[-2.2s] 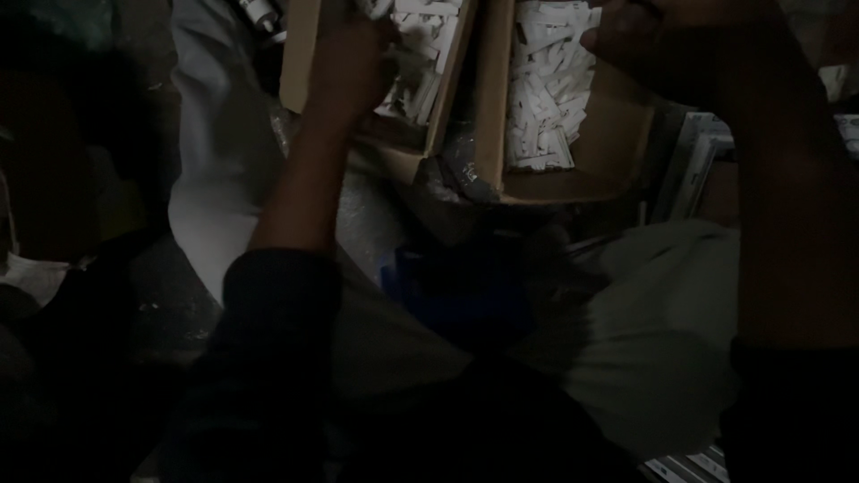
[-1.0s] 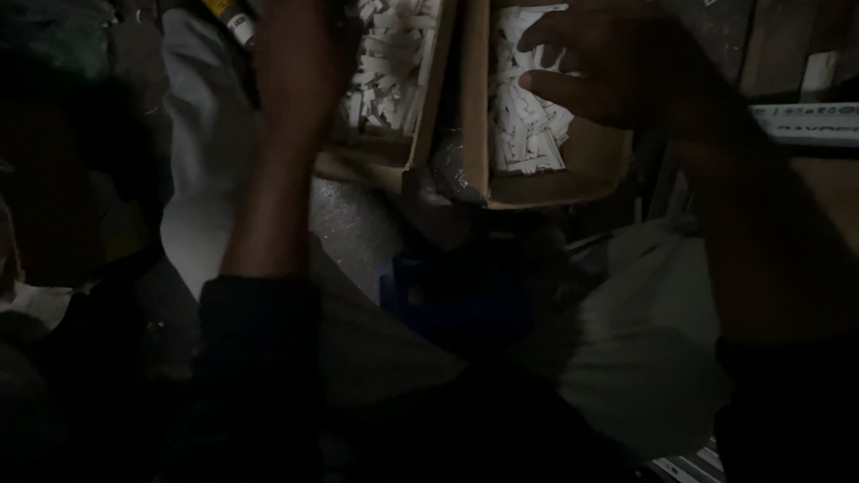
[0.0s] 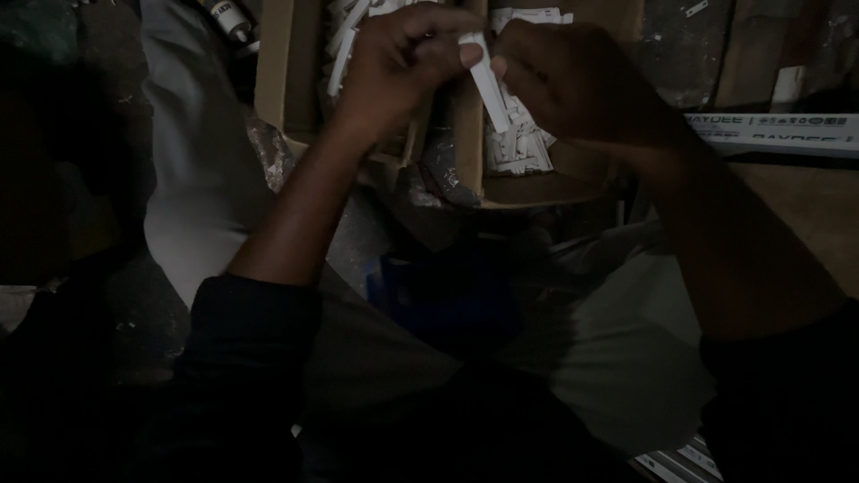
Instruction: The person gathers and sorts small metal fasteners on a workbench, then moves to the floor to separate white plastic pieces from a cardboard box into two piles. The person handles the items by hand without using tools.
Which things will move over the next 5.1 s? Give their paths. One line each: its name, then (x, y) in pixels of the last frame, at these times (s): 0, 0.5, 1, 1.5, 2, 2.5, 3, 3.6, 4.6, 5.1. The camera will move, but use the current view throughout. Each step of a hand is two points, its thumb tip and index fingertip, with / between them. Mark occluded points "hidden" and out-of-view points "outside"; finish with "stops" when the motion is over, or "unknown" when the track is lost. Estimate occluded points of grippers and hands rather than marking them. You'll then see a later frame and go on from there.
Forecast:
white plastic piece: (486, 81) (489, 43) (515, 56) hidden hidden hidden hidden hidden hidden hidden
white plastic piece: hidden hidden hidden hidden hidden (477, 33) (492, 34) (495, 52) (517, 32) (469, 22)
left hand: (468, 52)/(474, 25) (444, 35)/(444, 24) (467, 53)/(467, 27) (358, 66)/(358, 51) (359, 72)/(348, 66) (487, 73)/(465, 1) (489, 80)/(477, 32) (459, 48)/(456, 16) (477, 64)/(470, 48) (458, 43)/(450, 29)
right hand: (503, 69)/(516, 71) (647, 30)/(658, 28) (520, 78)/(525, 47) unknown

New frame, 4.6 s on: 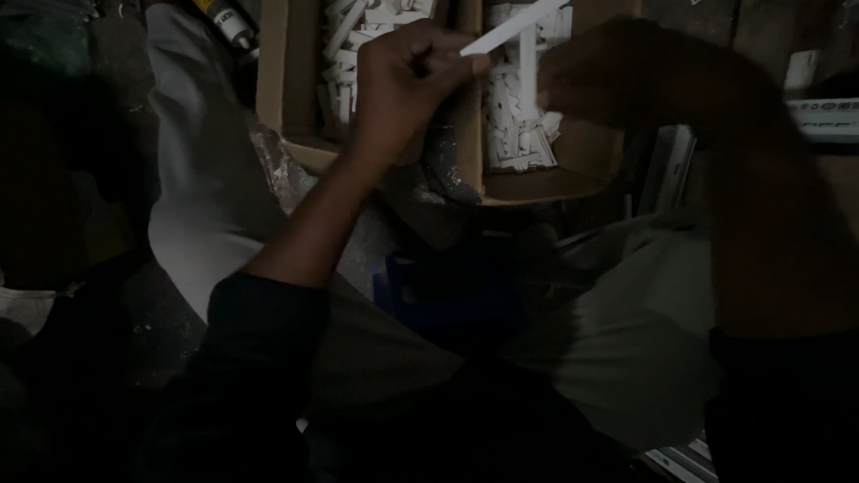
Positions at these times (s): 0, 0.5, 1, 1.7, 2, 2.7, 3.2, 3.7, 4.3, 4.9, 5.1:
white plastic piece: (513, 27) (464, 18) hidden hidden hidden hidden hidden hidden hidden hidden hidden
white plastic piece: hidden hidden hidden hidden hidden (468, 13) (484, 12) (438, 58) (473, 47) hidden hidden
left hand: (474, 61)/(466, 45) (453, 41)/(445, 26) unknown
right hand: (557, 102)/(554, 97) (565, 44)/(583, 38) (557, 60)/(577, 35) (530, 76)/(533, 32) (518, 76)/(524, 37) (508, 25)/outside (502, 24)/(497, 39) (513, 48)/(519, 53) (505, 67)/(503, 31) (537, 51)/(555, 6) (530, 62)/(549, 21)

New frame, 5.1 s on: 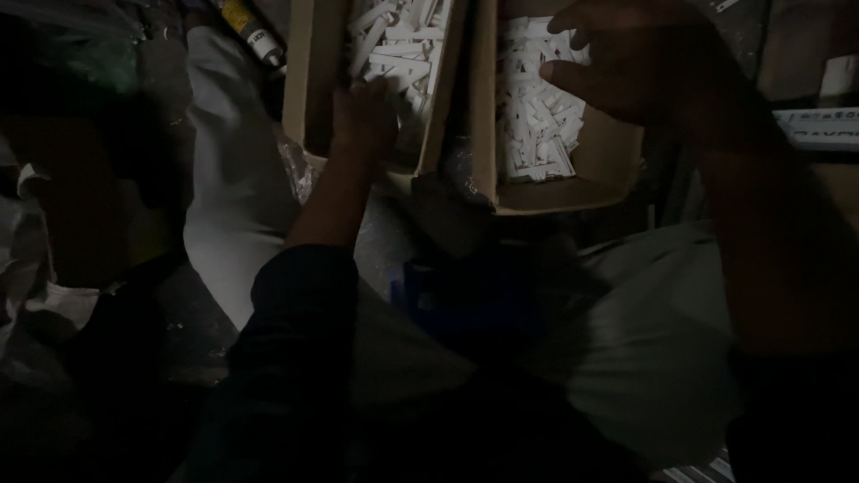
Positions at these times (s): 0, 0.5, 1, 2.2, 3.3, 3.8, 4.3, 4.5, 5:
white plastic piece: hidden hidden (463, 71) (474, 94) (574, 50) hidden hidden hidden hidden
left hand: (390, 116)/(382, 107) (385, 109)/(380, 91) (447, 49)/(450, 17) (468, 78)/(454, 52) (405, 38)/(397, 8) (370, 115)/(359, 100) (373, 101)/(360, 96) (371, 94)/(362, 93) (374, 103)/(361, 95)
right hand: (548, 75)/(567, 34) (543, 75)/(555, 26) (498, 71)/(496, 52) (542, 61)/(548, 62) (609, 68)/(601, 46) (553, 96)/(565, 36) (548, 100)/(553, 48) stops

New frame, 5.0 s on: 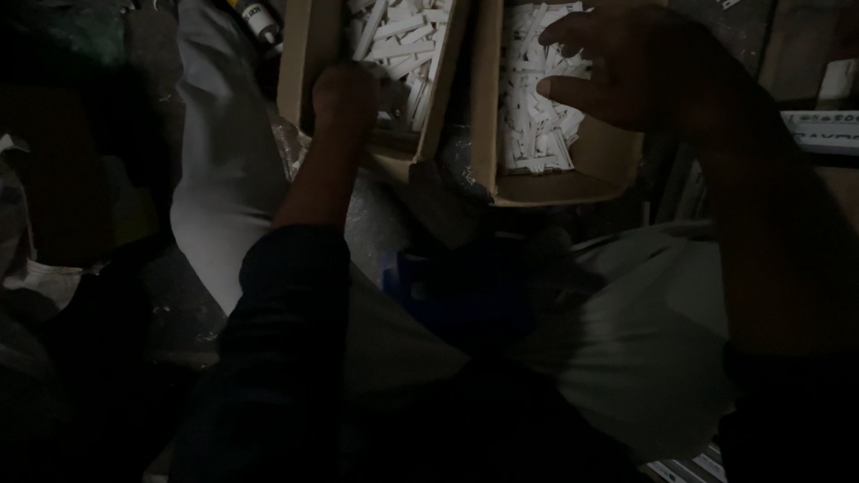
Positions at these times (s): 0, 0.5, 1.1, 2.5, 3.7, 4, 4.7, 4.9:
left hand: (373, 87)/(359, 78) (373, 83)/(360, 68) (376, 87)/(361, 79) outside (459, 20)/(465, 12) unknown
right hand: (549, 92)/(557, 41) (548, 92)/(555, 38) (546, 95)/(553, 38) (524, 68)/(534, 37) (535, 43)/(542, 46) (539, 51)/(548, 43) (524, 70)/(534, 49) (520, 65)/(531, 42)

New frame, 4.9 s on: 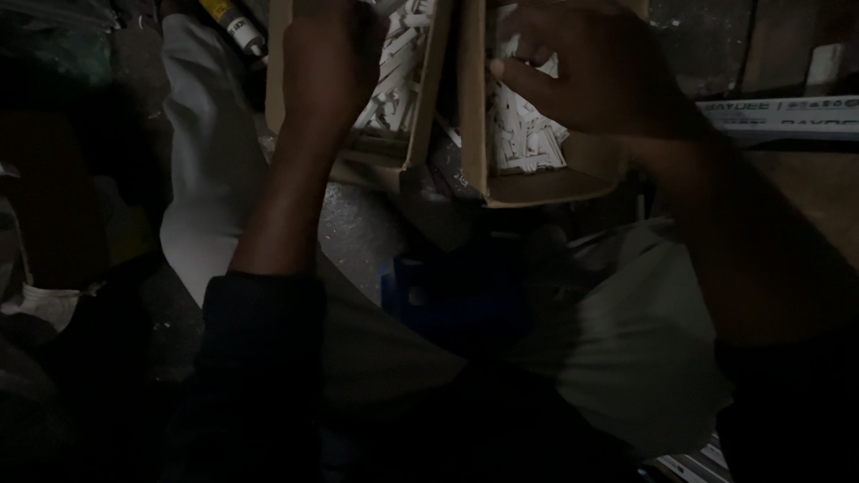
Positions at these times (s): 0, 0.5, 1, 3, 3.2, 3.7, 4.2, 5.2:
white plastic piece: hidden hidden hidden hidden hidden hidden (471, 35) (477, 73)
left hand: (385, 13)/outside (464, 48)/(468, 16) (475, 58)/(478, 16) unknown
right hand: (502, 68)/(512, 45) (494, 50)/(504, 41) (489, 53)/(509, 55) (572, 65)/(570, 49) (559, 77)/(559, 50) (545, 85)/(547, 45) (524, 16)/(525, 23) (500, 49)/(510, 52)

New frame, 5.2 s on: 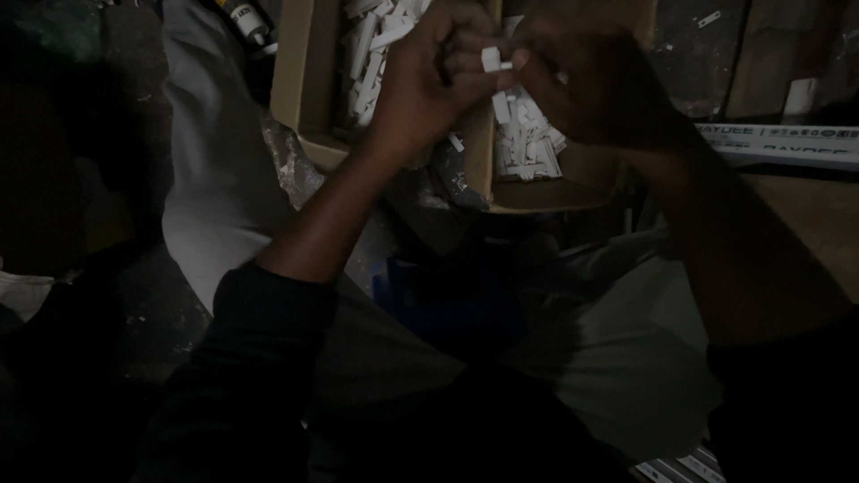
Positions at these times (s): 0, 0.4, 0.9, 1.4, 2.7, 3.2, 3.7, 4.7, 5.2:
white plastic piece: (497, 83) (488, 78) (497, 41) (506, 51) (491, 21) (472, 30) hidden hidden hidden
left hand: (502, 76)/(486, 30) (494, 65)/(484, 31) (507, 87)/(502, 24) (504, 97)/(507, 33) (456, 22)/(457, 3) (449, 29)/(437, 14) outside (401, 34)/(394, 27) (484, 64)/(477, 36)
right hand: (521, 62)/(530, 66) (514, 83)/(523, 85) (517, 64)/(534, 71) (521, 52)/(538, 66) (607, 53)/(618, 62) (591, 62)/(584, 44) (590, 71)/(584, 46) (539, 83)/(550, 55) (566, 2)/(552, 31)

